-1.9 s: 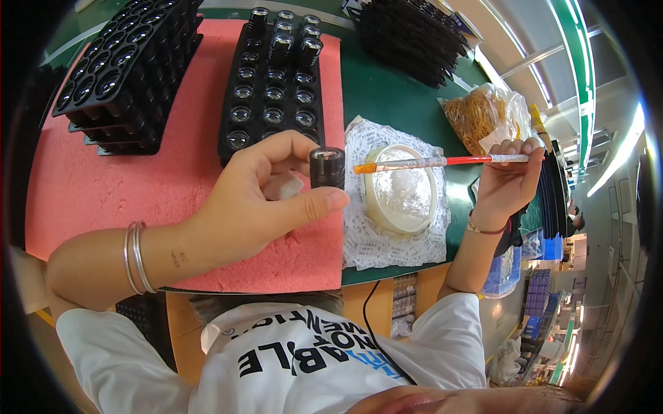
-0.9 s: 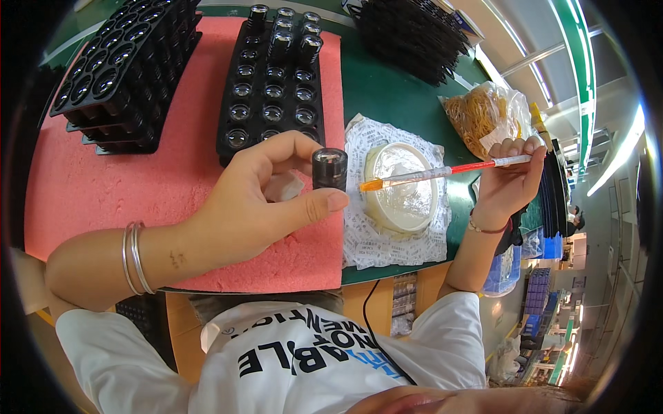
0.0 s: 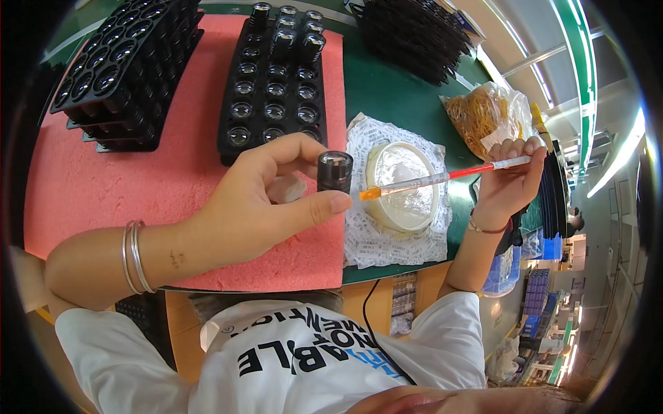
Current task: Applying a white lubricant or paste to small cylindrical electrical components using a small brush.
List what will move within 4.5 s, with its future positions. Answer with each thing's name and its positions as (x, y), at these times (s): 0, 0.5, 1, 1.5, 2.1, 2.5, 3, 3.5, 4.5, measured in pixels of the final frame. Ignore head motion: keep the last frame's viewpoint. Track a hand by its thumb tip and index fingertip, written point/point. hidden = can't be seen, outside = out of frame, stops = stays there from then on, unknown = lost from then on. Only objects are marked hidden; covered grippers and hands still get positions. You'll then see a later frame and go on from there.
small red-handled brush: (448, 176) (449, 177) (449, 177) (453, 172) (453, 169) (447, 173) (442, 162) (467, 143) (462, 143)
black cylindrical component: (335, 173) (335, 174) (336, 177) (331, 174) (337, 176) (335, 178) (336, 176) (350, 182) outside
left hand: (342, 203)/(337, 177) (343, 204)/(340, 177) (343, 207)/(339, 180) (339, 203)/(337, 177) (335, 198)/(350, 168) (335, 206)/(341, 178) (333, 204)/(344, 175) (344, 227)/(347, 171) outside
right hand: (545, 150)/(529, 153) (545, 150)/(530, 153) (545, 150)/(529, 153) (546, 148)/(530, 151) (552, 155)/(533, 158) (550, 157)/(529, 157) (548, 153)/(525, 154) (555, 156)/(540, 155) (554, 159)/(541, 160)

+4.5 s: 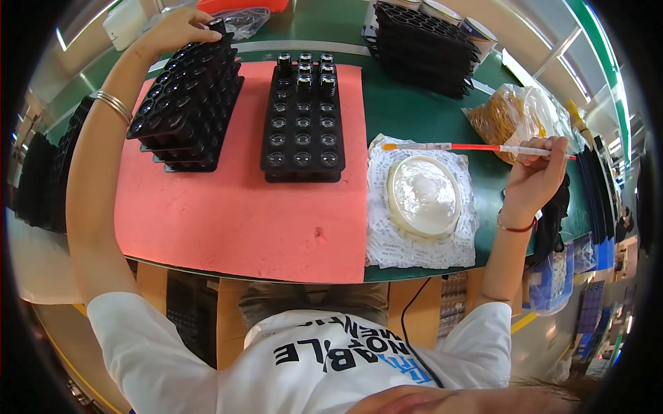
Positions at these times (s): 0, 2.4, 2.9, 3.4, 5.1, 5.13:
small red-handled brush: (471, 147) (483, 116) (474, 119) (464, 124) (490, 177) (490, 181)
black cylindrical component: (304, 86) (304, 86) (304, 86) (304, 86) (340, 209) (337, 205)
right hand: (563, 143)/(550, 148) (548, 130)/(541, 128) (538, 120)/(531, 124) (532, 122)/(524, 124) (576, 183)/(552, 177) (580, 195)/(556, 183)

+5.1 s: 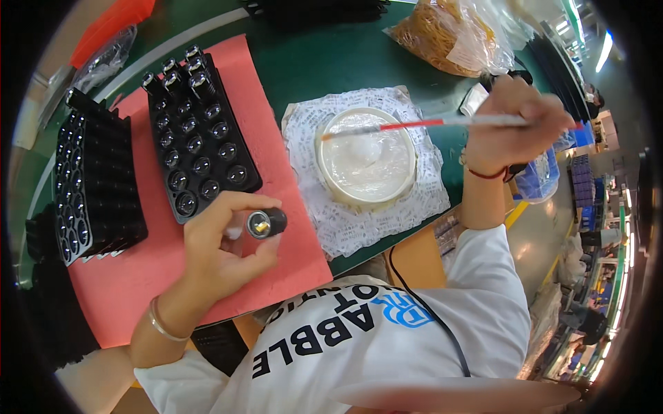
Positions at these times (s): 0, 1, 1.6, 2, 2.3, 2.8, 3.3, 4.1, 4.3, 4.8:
small red-handled brush: (442, 122) (435, 122) (403, 138) (396, 136) (394, 136) (400, 126) (421, 86) (410, 50) (410, 53) (423, 58)
black cylindrical component: (266, 223) (263, 214) (255, 205) (255, 204) (256, 201) (257, 200) (243, 231) (73, 109) (75, 104) (70, 113)
left hand: (271, 232)/(267, 205) (268, 232)/(262, 214) (260, 226)/(250, 220) (259, 224)/(247, 220) (256, 219)/(250, 213) (249, 222)/(256, 189) (239, 269)/(215, 228) (74, 113)/(67, 116) (76, 109)/(70, 117) (173, 111)/(143, 105)
right hand: (568, 127)/(532, 112) (568, 89)/(533, 86) (548, 95)/(514, 95) (549, 100)/(512, 98) (549, 104)/(513, 100) (539, 90)/(510, 92) (554, 84)/(525, 84) (522, 57)/(504, 53) (521, 56)/(502, 55) (539, 77)/(514, 71)

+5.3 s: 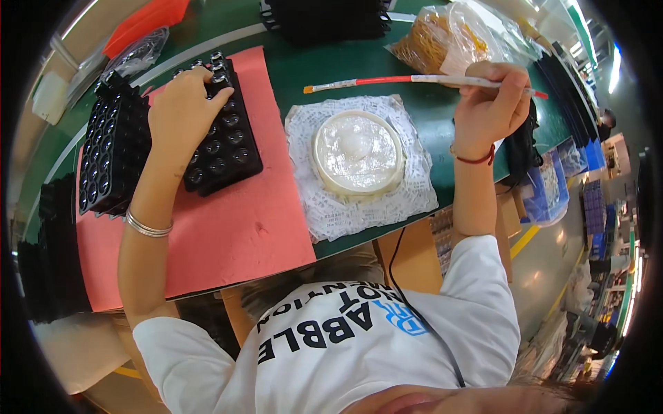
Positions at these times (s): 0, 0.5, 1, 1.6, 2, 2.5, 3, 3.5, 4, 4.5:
small red-handled brush: (420, 79) (434, 127) (421, 131) (390, 135) (385, 132) (381, 124) (399, 101) (393, 78) (406, 75) (407, 78)
black cylindrical component: (248, 138) (281, 205) (279, 205) (271, 181) (272, 178) (271, 174) (274, 184) (148, 123) (96, 96) (94, 101)
black cylindrical component: (181, 82) (181, 82) (181, 82) (181, 82) (181, 82) (181, 82) (181, 82) (181, 82) (181, 82) (201, 122)
left hand: (224, 90)/(204, 80) (274, 216)/(274, 188) (277, 223)/(273, 198) (272, 197)/(268, 188) (271, 196)/(267, 187) (261, 189)/(268, 165) (262, 206)/(258, 181) (81, 91)/(74, 90) (98, 102)/(94, 104) (156, 72)/(144, 54)
right hand: (520, 76)/(491, 74) (535, 113)/(502, 115) (523, 74)/(495, 95) (520, 75)/(488, 85) (512, 77)/(485, 89) (498, 68)/(475, 83) (517, 68)/(491, 78) (522, 66)/(494, 72) (527, 69)/(498, 71) (527, 73)/(498, 74)

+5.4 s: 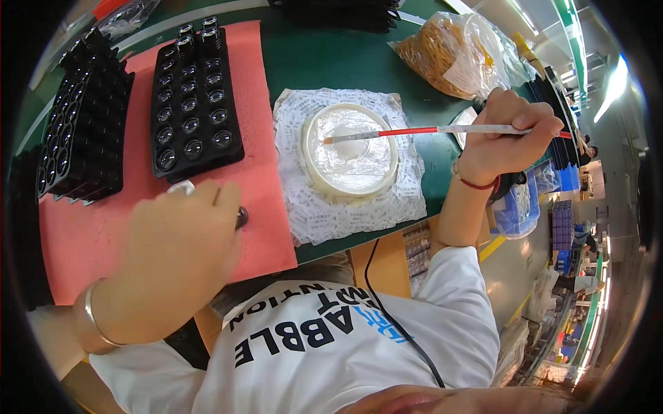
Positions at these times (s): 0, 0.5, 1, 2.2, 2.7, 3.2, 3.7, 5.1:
small red-handled brush: (440, 129) (430, 135) (440, 134) (382, 127) (383, 119) (400, 114) (382, 123) (405, 77)
black cylindrical component: (239, 217) (241, 216) (251, 209) (246, 166) (253, 165) (251, 164) (248, 164) (81, 49)
left hand: (223, 225)/(213, 210) (238, 229)/(233, 206) (240, 220)/(249, 196) (258, 191)/(248, 179) (257, 190)/(260, 170) (257, 190)/(259, 173) (255, 191)/(256, 176) (85, 51)/(77, 55)
right hand: (558, 125)/(520, 120) (547, 131)/(497, 127) (530, 80)/(499, 101) (516, 91)/(478, 98) (509, 76)/(475, 90) (530, 88)/(499, 94) (523, 95)/(492, 98) (518, 77)/(499, 82)

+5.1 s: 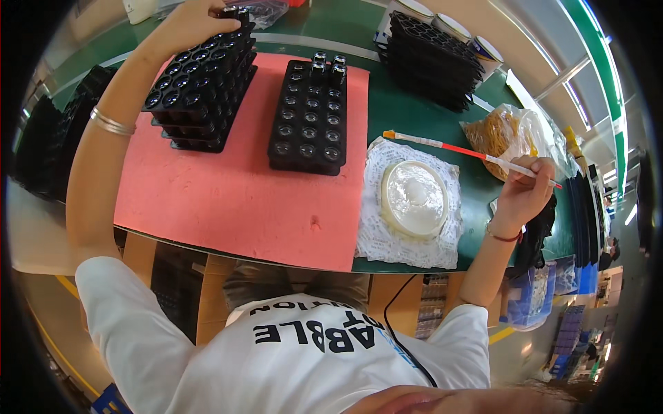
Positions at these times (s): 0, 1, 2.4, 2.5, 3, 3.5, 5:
small red-handled brush: (471, 153) (466, 168) (479, 206) (475, 195) (460, 205) (447, 193) (467, 177)
black cylindrical component: (230, 18) (240, 33) hidden hidden hidden hidden hidden
black cylindrical component: (318, 73) hidden (343, 208) (342, 203) (345, 177) (345, 172) (345, 169)
left hand: (234, 21)/(223, 20) (319, 80)/(299, 66) (331, 217)/(341, 196) (332, 214)/(339, 195) (347, 194)/(342, 185) (346, 188)/(346, 176) (344, 184)/(348, 170)
right hand: (549, 166)/(536, 169) (543, 166)/(523, 170) (566, 209)/(535, 202) (568, 208)/(538, 201) (569, 205)/(543, 202) (558, 195)/(535, 196) (552, 188)/(534, 190)

